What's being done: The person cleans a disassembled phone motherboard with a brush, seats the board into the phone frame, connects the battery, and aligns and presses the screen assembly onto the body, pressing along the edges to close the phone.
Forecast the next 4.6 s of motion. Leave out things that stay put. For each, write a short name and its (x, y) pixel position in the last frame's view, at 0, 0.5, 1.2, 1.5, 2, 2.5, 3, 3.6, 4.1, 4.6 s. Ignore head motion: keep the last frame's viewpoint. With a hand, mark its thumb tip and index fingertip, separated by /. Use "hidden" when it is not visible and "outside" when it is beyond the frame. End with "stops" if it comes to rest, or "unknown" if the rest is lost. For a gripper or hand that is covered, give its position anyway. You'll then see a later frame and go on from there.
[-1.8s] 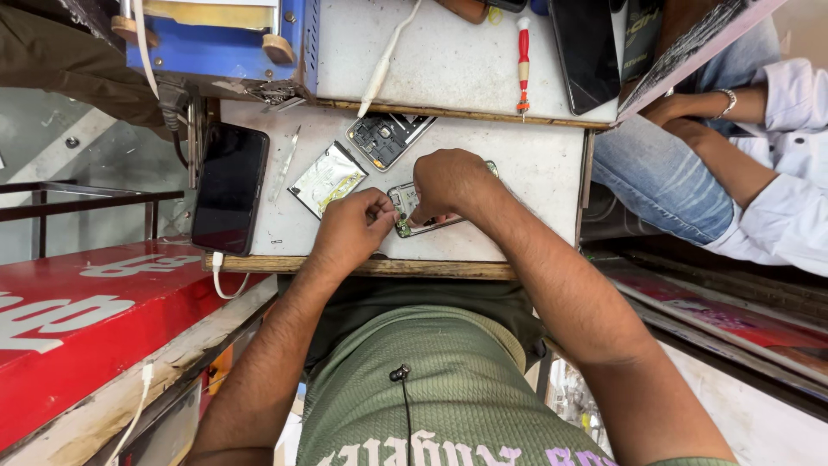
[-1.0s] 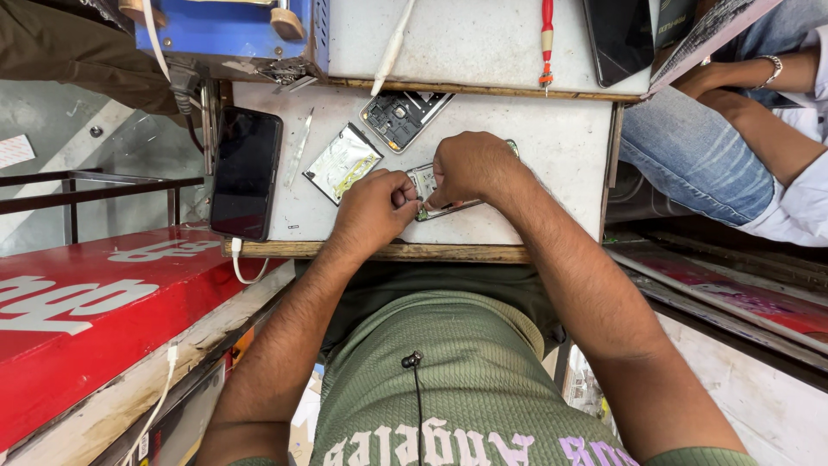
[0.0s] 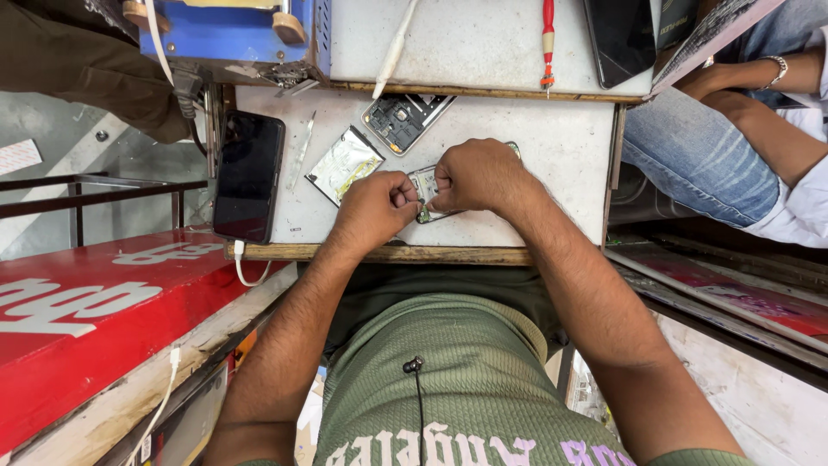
left hand: (414, 210)/(409, 203) (420, 212)/(417, 200) (423, 213)/(419, 205) (425, 213)/(422, 205) (426, 213)/(423, 205) (420, 198)/(420, 191) (416, 216)/(422, 201) (424, 220)/(423, 203) (416, 215)/(417, 197) (427, 203)/(423, 194)
right hand: (438, 211)/(454, 197) (434, 213)/(456, 202) (442, 260)/(438, 218) (435, 258)/(436, 214) (432, 256)/(438, 211) (433, 251)/(435, 208) (434, 259)/(437, 210) (436, 259)/(436, 207) (435, 213)/(437, 193) (459, 222)/(456, 206)

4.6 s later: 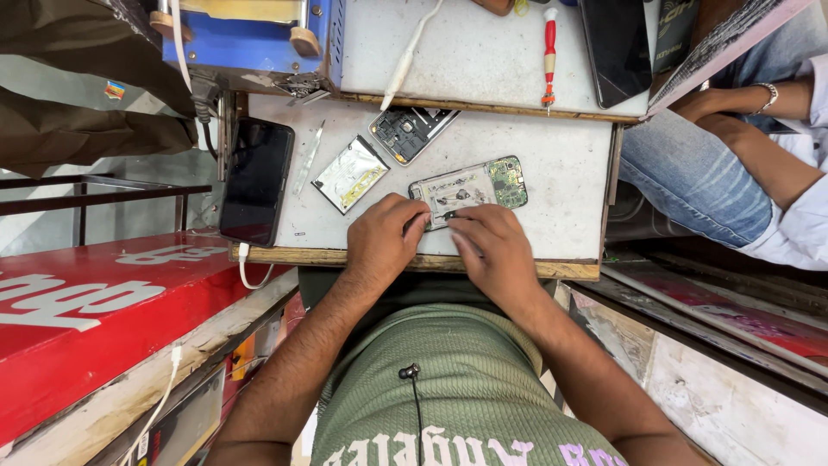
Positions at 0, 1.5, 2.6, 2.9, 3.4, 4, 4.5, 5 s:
left hand: (427, 219)/(424, 210) (424, 229)/(425, 221) (422, 229)/(425, 219) (428, 218)/(427, 213) (412, 228)/(423, 213) (423, 216)/(421, 210) stops
right hand: (457, 239)/(456, 223) (439, 282)/(441, 232) (434, 277)/(436, 228) (432, 276)/(436, 228) (427, 277)/(435, 225) (432, 263)/(437, 220) (429, 269)/(436, 220) (430, 271)/(437, 222)

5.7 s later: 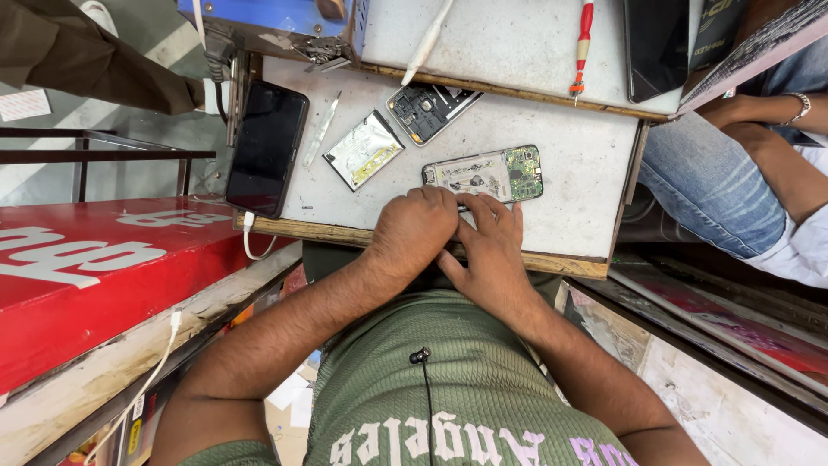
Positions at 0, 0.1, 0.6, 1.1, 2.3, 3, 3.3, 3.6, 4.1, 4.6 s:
left hand: (435, 214)/(430, 205) (436, 214)/(432, 202) (427, 202)/(426, 193) (428, 204)/(426, 195) (428, 210)/(425, 202) (419, 207)/(418, 199) (427, 201)/(420, 196) stops
right hand: (440, 258)/(447, 221) (439, 256)/(447, 221) (436, 249)/(444, 203) (437, 248)/(447, 201) (435, 253)/(448, 205) stops

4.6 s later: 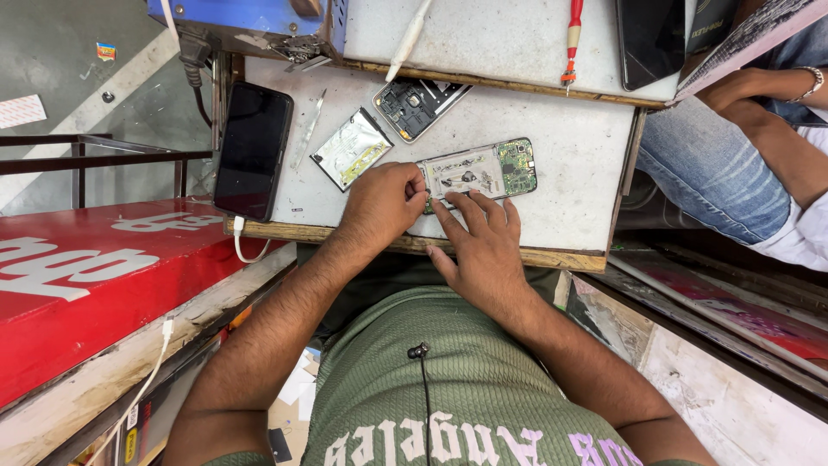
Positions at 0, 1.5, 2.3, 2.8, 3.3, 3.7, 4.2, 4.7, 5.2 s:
open phone frame with green motherboard: (475, 176) (475, 176) (475, 176) (481, 171) (496, 175) (501, 194) stops
left hand: (423, 196)/(416, 193) (428, 194)/(421, 189) (432, 195)/(418, 189) (433, 221)/(413, 155) (461, 243)/(443, 207) (448, 256)/(437, 243) (401, 210)/(392, 198) (220, 84)/(215, 87) (236, 126)/(215, 122)
right hand: (433, 254)/(436, 203) (435, 252)/(439, 203) (464, 245)/(462, 213) (522, 203)/(540, 163) (531, 168)/(543, 126) (633, 163)/(647, 132) (599, 193)/(645, 159) (605, 192)/(619, 160) (599, 217)/(622, 188)

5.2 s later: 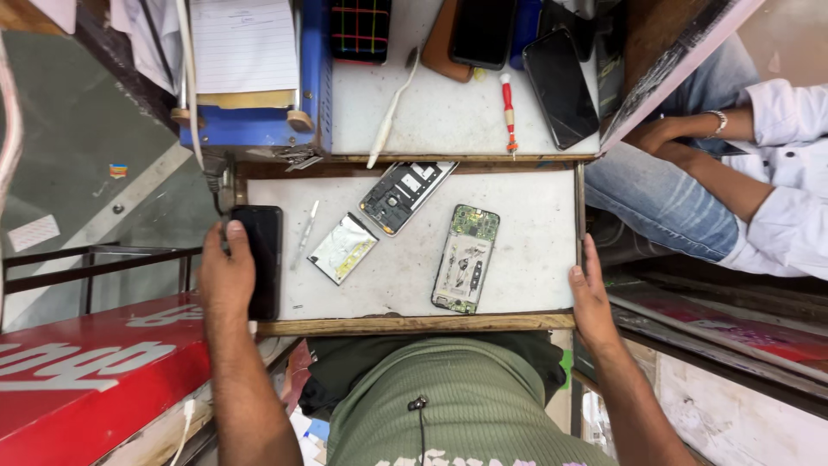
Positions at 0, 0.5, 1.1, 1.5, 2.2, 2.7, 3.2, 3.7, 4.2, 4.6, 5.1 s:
open phone frame with green motherboard: (466, 259) (466, 259) (466, 259) (466, 259) (466, 259) (464, 257) (468, 255) (447, 251) stops
flat phone battery: (343, 249) (343, 249) (346, 252) (362, 267) (431, 277) (422, 290) (417, 269) (408, 267) (449, 280) (452, 281) (456, 281)
left hand: (236, 224)/(217, 222) (282, 238)/(238, 211) (365, 276)/(338, 230) (371, 273)/(356, 250) (401, 270)/(431, 261) (401, 291)/(420, 267) (413, 283)/(423, 251) (429, 293)/(412, 249) (434, 288)/(433, 269) (434, 293)/(424, 282) (435, 291)/(420, 289)
right hand: (571, 261)/(586, 232) (596, 261)/(626, 229) (476, 250)/(482, 207) (473, 258)/(470, 230) (448, 264)/(436, 266) (499, 243)/(495, 210) (516, 233)/(525, 214) (511, 246)/(518, 222) (468, 278)/(460, 267) (469, 278)/(475, 251) (474, 272)/(488, 249)

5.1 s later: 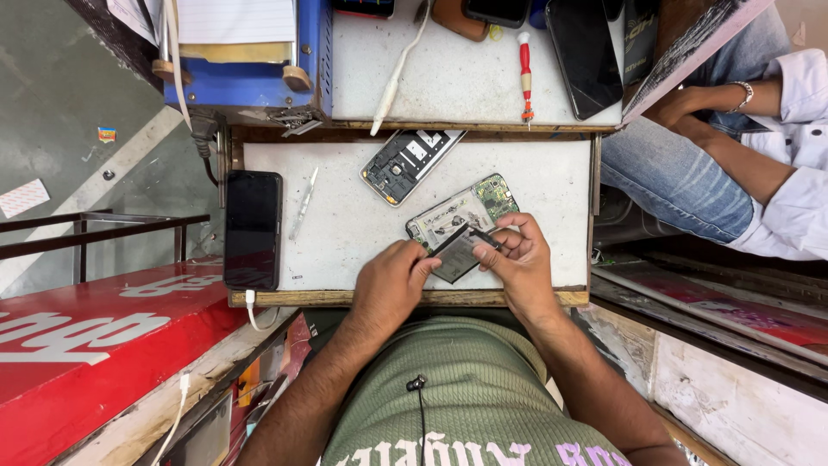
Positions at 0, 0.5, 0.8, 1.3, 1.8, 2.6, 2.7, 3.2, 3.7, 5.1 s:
flat phone battery: (462, 254) (464, 265) (455, 257) (448, 250) (380, 224) (417, 238) (428, 238) (438, 239) stops
left hand: (438, 264)/(422, 262) (437, 275)/(424, 271) (460, 290)/(443, 232) (454, 278)/(435, 212) (372, 240)/(397, 211) (427, 263)/(420, 219) (438, 271)/(437, 232) (450, 266)/(447, 233) (420, 262)/(411, 230) (446, 269)/(450, 225)
right hand: (478, 245)/(493, 222) (482, 255)/(501, 235) (473, 246)/(495, 230) (454, 260)/(446, 246) (609, 208)/(617, 150) (481, 240)/(484, 203) (485, 237)/(482, 209) (486, 239)/(478, 219) (485, 239)/(478, 222) (492, 231)/(487, 203)

